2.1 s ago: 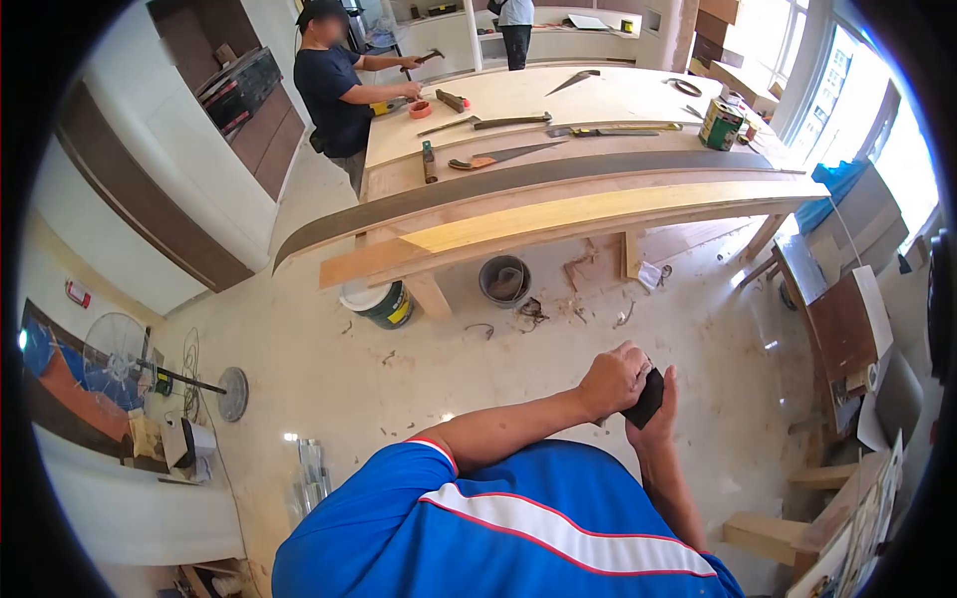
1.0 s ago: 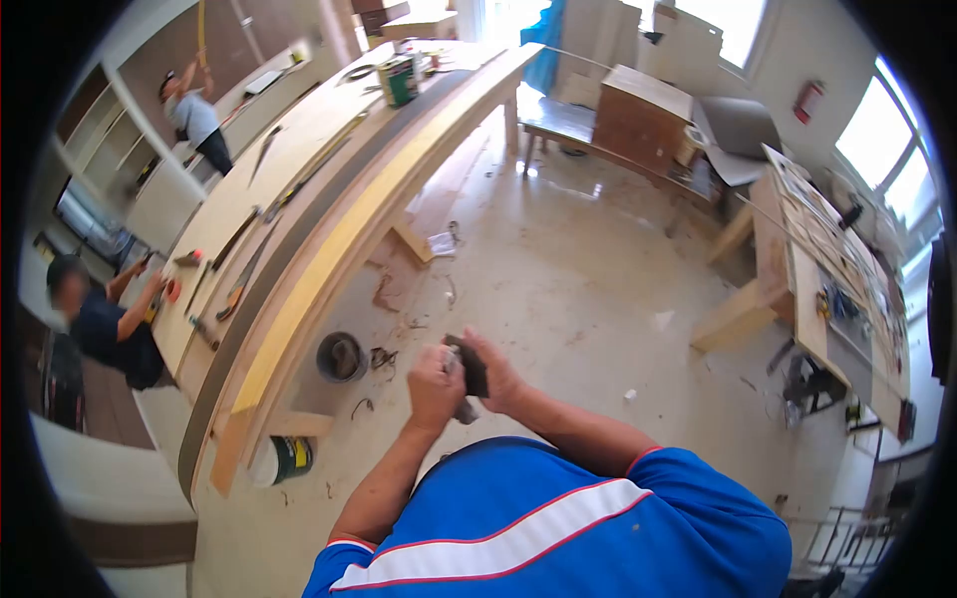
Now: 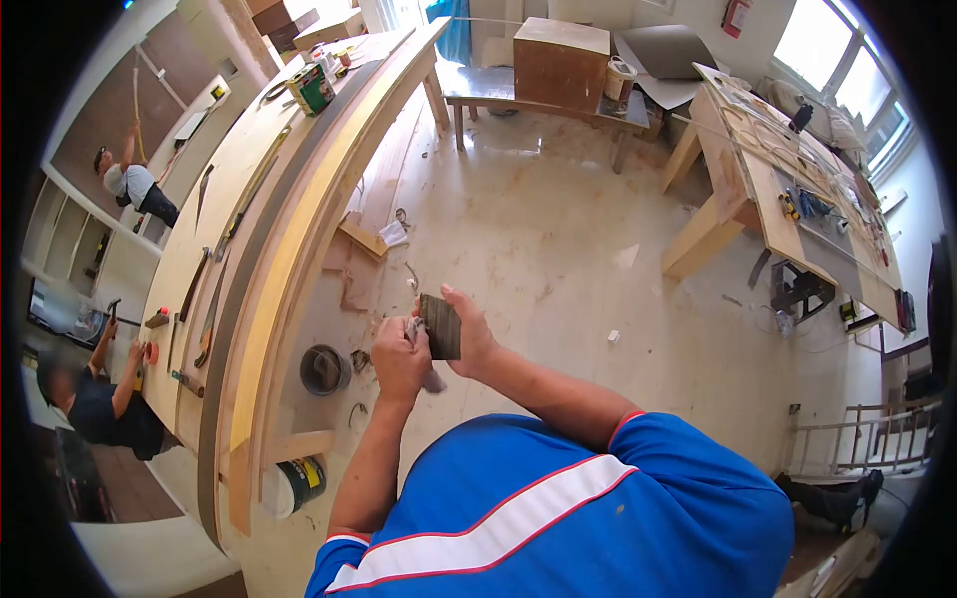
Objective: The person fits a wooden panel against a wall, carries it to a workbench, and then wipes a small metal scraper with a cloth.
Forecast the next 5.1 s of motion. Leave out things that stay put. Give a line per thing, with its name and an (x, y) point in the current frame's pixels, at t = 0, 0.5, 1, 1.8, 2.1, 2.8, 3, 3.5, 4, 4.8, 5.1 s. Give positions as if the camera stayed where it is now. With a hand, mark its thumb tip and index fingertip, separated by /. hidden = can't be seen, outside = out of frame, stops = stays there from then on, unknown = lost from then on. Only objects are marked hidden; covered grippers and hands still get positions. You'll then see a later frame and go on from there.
dark rectangular metal scraper: (440, 326) (464, 314) (525, 368) (695, 426) (736, 451) (759, 472) (752, 479) (742, 480) (750, 486) (749, 500) (759, 504)
crumpled gray cloth: (420, 348) (426, 359) (504, 375) (674, 428) (721, 433) (730, 453) (731, 464) (739, 458) (765, 457) (743, 488) (738, 490)
left hand: (424, 330)/(418, 330) (437, 350)/(432, 347) (506, 377)/(511, 364) (675, 436)/(673, 433) (719, 444)/(719, 441) (743, 458)/(739, 452) (743, 469)/(738, 463) (760, 462)/(760, 456) (772, 465)/(773, 457) (758, 486)/(761, 478) (747, 490)/(751, 483)
right hand: (449, 285)/(423, 302) (475, 276)/(454, 291) (548, 334)/(523, 336) (720, 417)/(705, 404) (759, 448)/(749, 434) (781, 479)/(775, 461) (773, 485)/(769, 465) (767, 480)/(764, 464) (776, 485)/(769, 468) (773, 500)/(768, 482) (779, 502)/(772, 488)

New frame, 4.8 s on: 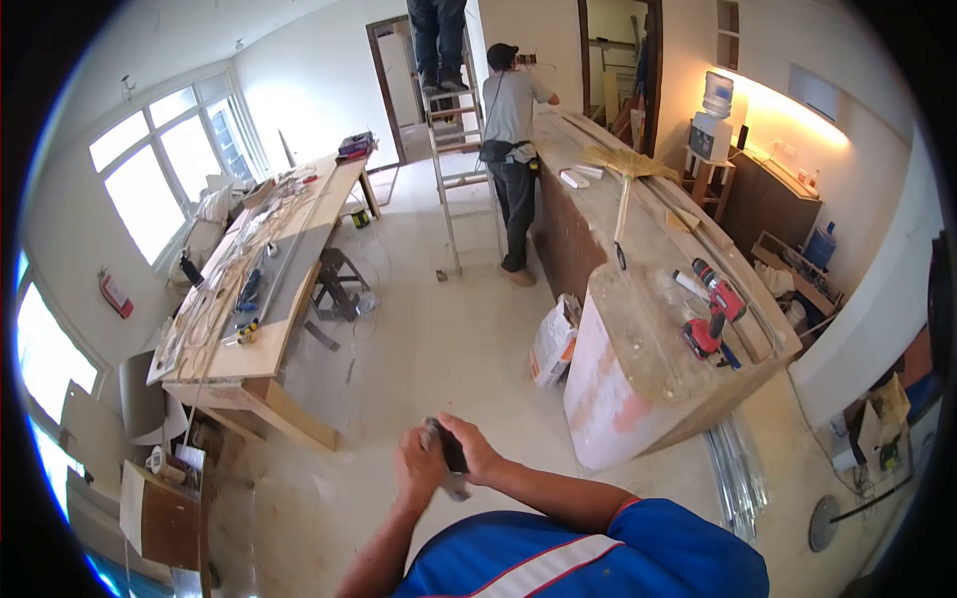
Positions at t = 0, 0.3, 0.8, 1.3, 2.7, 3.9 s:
dark rectangular metal scraper: (450, 446) (451, 432) (459, 442) (469, 426) (449, 434) (437, 462)
crumpled gray cloth: (440, 456) (445, 458) (445, 451) (397, 452) (391, 454) (397, 446)
left hand: (436, 437)/(428, 435) (443, 446)/(435, 444) (444, 435)/(437, 436) (386, 431)/(388, 431) (394, 443)/(392, 437) (406, 430)/(410, 435)
right hand: (446, 413)/(429, 426) (447, 405)/(433, 421) (452, 410)/(436, 421) (498, 378)/(442, 399) (469, 389)/(423, 413) (429, 443)/(413, 439)

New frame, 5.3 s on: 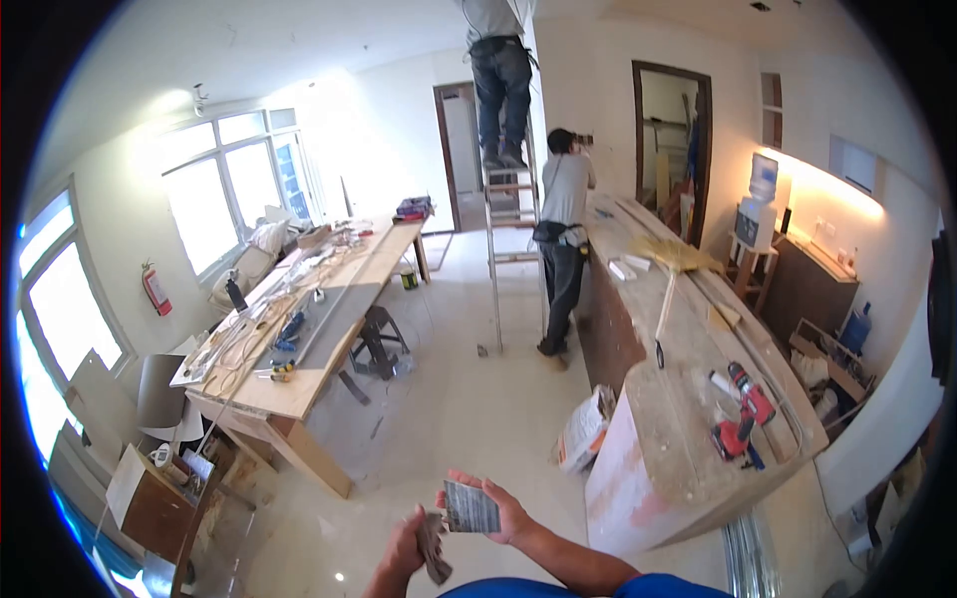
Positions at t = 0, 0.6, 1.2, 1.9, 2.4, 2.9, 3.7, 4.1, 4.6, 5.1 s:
dark rectangular metal scraper: (471, 507) (441, 518) (457, 529) (455, 556) (449, 557) (435, 552) (443, 535) (434, 550) (415, 548) (430, 538)
crumpled gray cloth: (434, 546) (431, 554) (430, 545) (436, 543) (427, 545) (417, 528) (420, 527) (416, 524) (388, 523) (408, 527)
left hand: (421, 510)/(434, 521) (437, 527)/(441, 535) (418, 517)/(433, 518) (446, 536)/(432, 523) (429, 528)/(423, 526) (406, 509)/(410, 522) (402, 514)/(402, 509) (392, 505)/(401, 513) (361, 504)/(383, 507) (389, 505)/(396, 511)
right hand: (484, 481)/(447, 479) (440, 542)/(446, 489) (451, 507)/(436, 515) (443, 517)/(420, 533) (437, 523)/(413, 538) (432, 525)/(424, 557) (452, 508)/(421, 522) (431, 532)/(420, 554) (432, 538)/(407, 530) (437, 522)/(411, 531)

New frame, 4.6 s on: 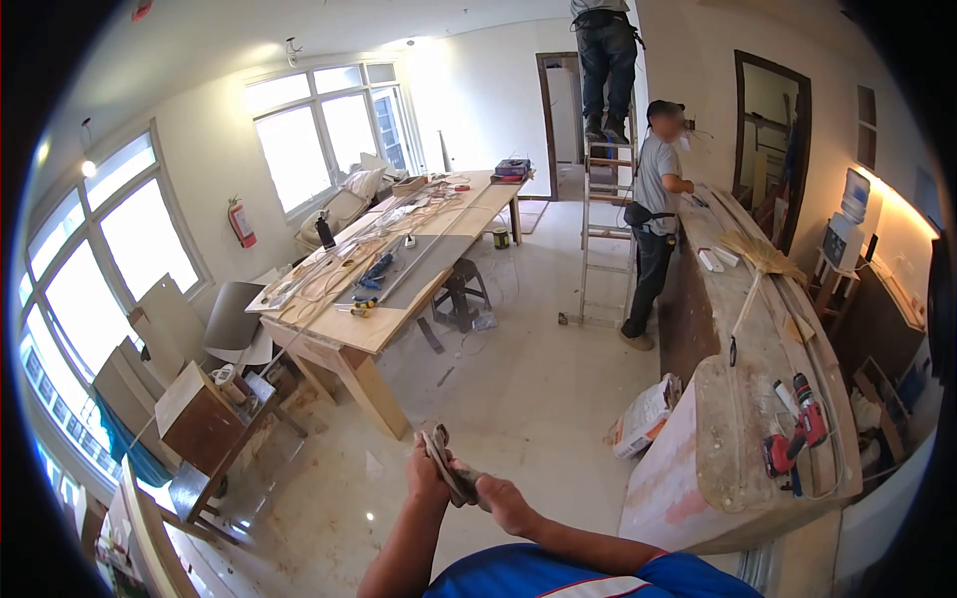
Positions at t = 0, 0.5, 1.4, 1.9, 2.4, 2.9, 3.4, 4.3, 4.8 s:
dark rectangular metal scraper: (462, 486) (480, 479) (488, 454) (474, 461) (462, 456) (473, 459) (472, 464) (442, 491) (442, 507)
crumpled gray cloth: (441, 459) (461, 465) (463, 453) (448, 446) (435, 447) (448, 449) (415, 451) (422, 444) (415, 439)
left hand: (420, 436)/(441, 442) (448, 440)/(454, 447) (458, 442)/(455, 432) (452, 441)/(456, 437) (430, 431)/(441, 431) (457, 447)/(451, 439) (412, 436)/(419, 439) (441, 435)/(439, 451) (428, 427)/(431, 440)
right hand: (482, 478)/(460, 467) (492, 463)/(463, 469) (511, 423)/(473, 428) (492, 437)/(461, 440) (477, 435)/(449, 438) (476, 442)/(456, 434) (462, 478)/(469, 434) (450, 484)/(422, 459) (445, 507)/(423, 470)

